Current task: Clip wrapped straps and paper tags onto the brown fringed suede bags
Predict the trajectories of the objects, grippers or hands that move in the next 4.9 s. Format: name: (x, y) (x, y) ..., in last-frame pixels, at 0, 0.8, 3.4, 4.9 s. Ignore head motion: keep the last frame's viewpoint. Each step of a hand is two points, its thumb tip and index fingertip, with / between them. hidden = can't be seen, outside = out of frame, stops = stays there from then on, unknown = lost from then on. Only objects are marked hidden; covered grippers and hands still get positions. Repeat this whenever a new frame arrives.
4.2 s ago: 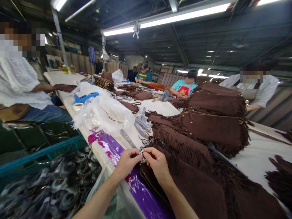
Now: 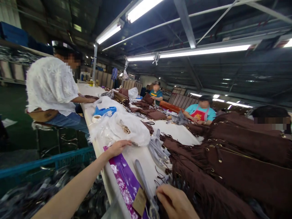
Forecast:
brown fringed suede bag: (196, 204) (185, 203) outside outside
left hand: (125, 146)/(133, 145) (125, 151)/(135, 150) outside (200, 207)/(197, 215)
right hand: (159, 192)/(157, 201) (167, 173)/(166, 180) unknown

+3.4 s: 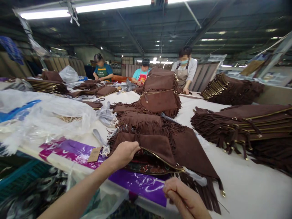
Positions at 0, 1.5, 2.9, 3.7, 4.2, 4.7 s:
brown fringed suede bag: (148, 151) (140, 144) (137, 146) hidden hidden hidden
left hand: (138, 148)/(135, 154) (134, 134)/(132, 139) (133, 135)/(132, 140) unknown
right hand: (165, 187)/(163, 197) (131, 154)/(129, 161) (119, 144)/(120, 147) unknown

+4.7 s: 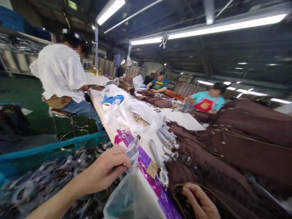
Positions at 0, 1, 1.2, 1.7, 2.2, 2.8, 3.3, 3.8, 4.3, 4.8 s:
coiled wrapped strap: (131, 153) (165, 161) (165, 163) (177, 167) stops
left hand: (125, 167)/(128, 173) (180, 168)/(181, 171) (182, 172)/(182, 173) (194, 180)/(197, 187) (196, 168)/(194, 175) (202, 185)/(202, 190) (198, 187)/(196, 191) (200, 189)/(200, 197) (198, 188)/(198, 197) (193, 189)/(196, 199)

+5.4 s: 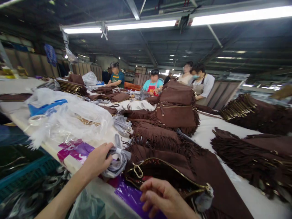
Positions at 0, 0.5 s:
left hand: (109, 154)/(114, 150) (136, 184)/(137, 171)

